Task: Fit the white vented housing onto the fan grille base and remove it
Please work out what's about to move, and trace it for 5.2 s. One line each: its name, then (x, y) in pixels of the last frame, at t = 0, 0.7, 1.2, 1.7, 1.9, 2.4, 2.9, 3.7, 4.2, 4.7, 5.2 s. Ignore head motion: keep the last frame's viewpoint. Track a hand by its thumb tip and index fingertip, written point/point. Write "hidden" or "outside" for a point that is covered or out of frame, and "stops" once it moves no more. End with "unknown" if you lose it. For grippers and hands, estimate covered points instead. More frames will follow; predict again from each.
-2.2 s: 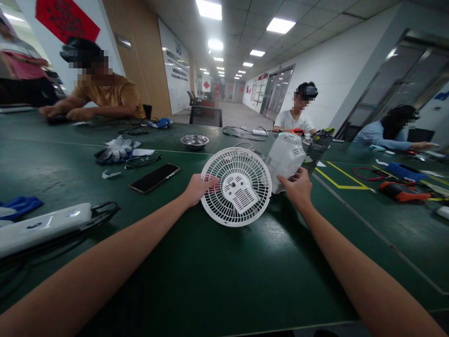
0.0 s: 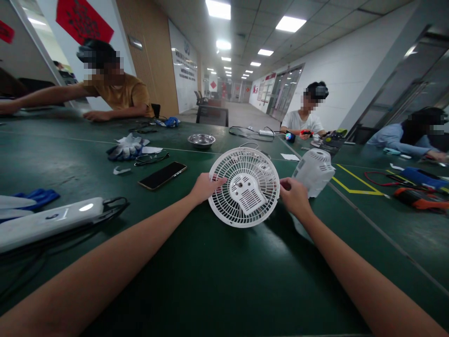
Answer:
round white fan grille with motor: (243, 186) (247, 180) (234, 201) (235, 203) (237, 204) (237, 203) (237, 204) (239, 206) (238, 213) stops
small white vented housing: hidden hidden (264, 172) (264, 175) (265, 176) (269, 172) (257, 178) (254, 183) (254, 190) stops
left hand: (226, 179)/(224, 181) (220, 168)/(223, 180) (215, 167)/(219, 179) (223, 176)/(222, 184) (224, 177)/(221, 186) (224, 177)/(222, 186) (224, 177)/(222, 186) (238, 194)/(244, 179) (244, 206)/(244, 187) stops
right hand: (272, 182)/(274, 186) (265, 183)/(259, 178) (252, 206)/(261, 181) (266, 188)/(273, 169) (266, 189)/(274, 170) (285, 174)/(275, 174) (263, 195)/(278, 166) (261, 199)/(267, 169) (258, 205)/(264, 171) (257, 202)/(262, 169) (256, 203)/(261, 168)

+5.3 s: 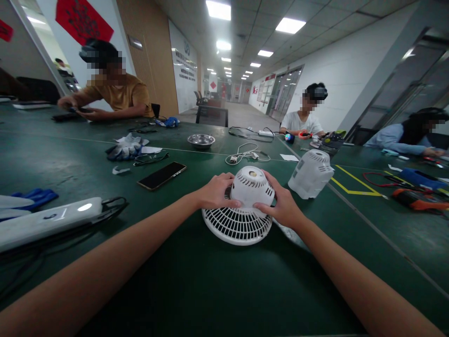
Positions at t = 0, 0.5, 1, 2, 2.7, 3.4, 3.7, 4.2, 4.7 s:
round white fan grille with motor: (237, 213) (242, 208) (240, 208) (240, 207) (242, 206) (245, 198) (243, 189) (247, 187) (247, 188)
small white vented housing: (252, 189) (253, 191) (251, 191) (250, 190) (253, 189) (259, 180) (265, 173) (261, 183) hidden
left hand: (242, 206)/(244, 187) (239, 198)/(244, 170) (248, 218)/(243, 163) (246, 215)/(244, 163) (249, 218)/(245, 165) (226, 177)/(224, 171) (211, 165)/(213, 160) (230, 179)/(228, 179) (230, 183)/(226, 184)
right hand: (255, 204)/(261, 169) (258, 209)/(263, 173) (261, 215)/(259, 177) (262, 214)/(256, 177) (253, 211)/(260, 178) (259, 201)/(271, 167) (264, 189)/(278, 169) (265, 186)/(259, 191) unknown

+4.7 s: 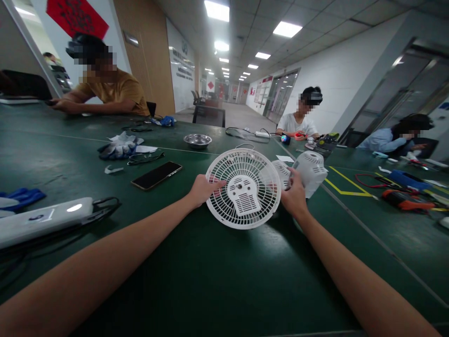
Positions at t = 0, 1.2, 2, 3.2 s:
large white vented housing: (309, 174) (325, 161) (309, 165) (315, 166)

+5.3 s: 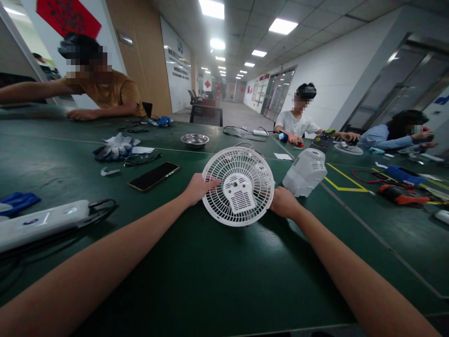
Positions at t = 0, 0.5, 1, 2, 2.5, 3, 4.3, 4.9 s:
round white fan grille with motor: (238, 186) (239, 186) (239, 186) (242, 181) (229, 199) (227, 202) (231, 206) (232, 208)
small white vented housing: hidden hidden hidden hidden (260, 173) (260, 176) (244, 181) (245, 186)
left hand: (221, 181)/(220, 182) (222, 182)/(220, 183) (221, 182)/(220, 181) (217, 171)/(219, 174) (204, 163)/(220, 174) (216, 179)/(221, 181) (222, 183)/(233, 176) (235, 199)/(236, 186)

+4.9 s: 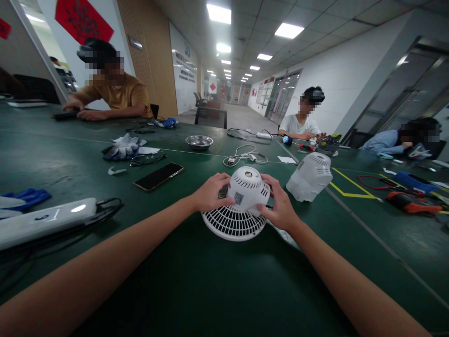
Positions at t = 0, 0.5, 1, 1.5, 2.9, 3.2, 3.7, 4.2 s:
left hand: (237, 201)/(239, 188) (235, 204)/(237, 188) (235, 204)/(239, 187) (235, 197)/(241, 169) (242, 218)/(242, 167) (240, 218)/(243, 169) (236, 223)/(243, 171) (236, 190)/(238, 168)
right hand: (256, 204)/(260, 176) (253, 206)/(258, 173) (251, 206)/(257, 172) (252, 211)/(257, 175) (256, 216)/(253, 179) (256, 218)/(253, 181) (255, 217)/(252, 182) (259, 200)/(265, 170)

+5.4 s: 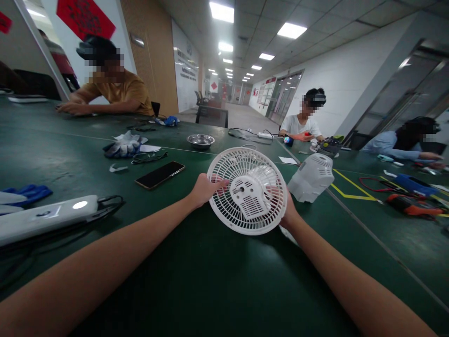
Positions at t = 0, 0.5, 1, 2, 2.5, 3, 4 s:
round white fan grille with motor: (247, 191) (238, 186) stops
small white vented housing: (264, 183) (283, 186) (284, 188) hidden hidden hidden hidden
large white vented housing: (311, 178) (311, 178) (316, 177) (295, 172) (311, 171) stops
right hand: (270, 185)/(275, 177) (278, 191)/(287, 178) (307, 183)/(333, 171) (283, 182)/(301, 177) (302, 181)/(323, 175) (312, 175)/(329, 170) (313, 175)/(334, 169)

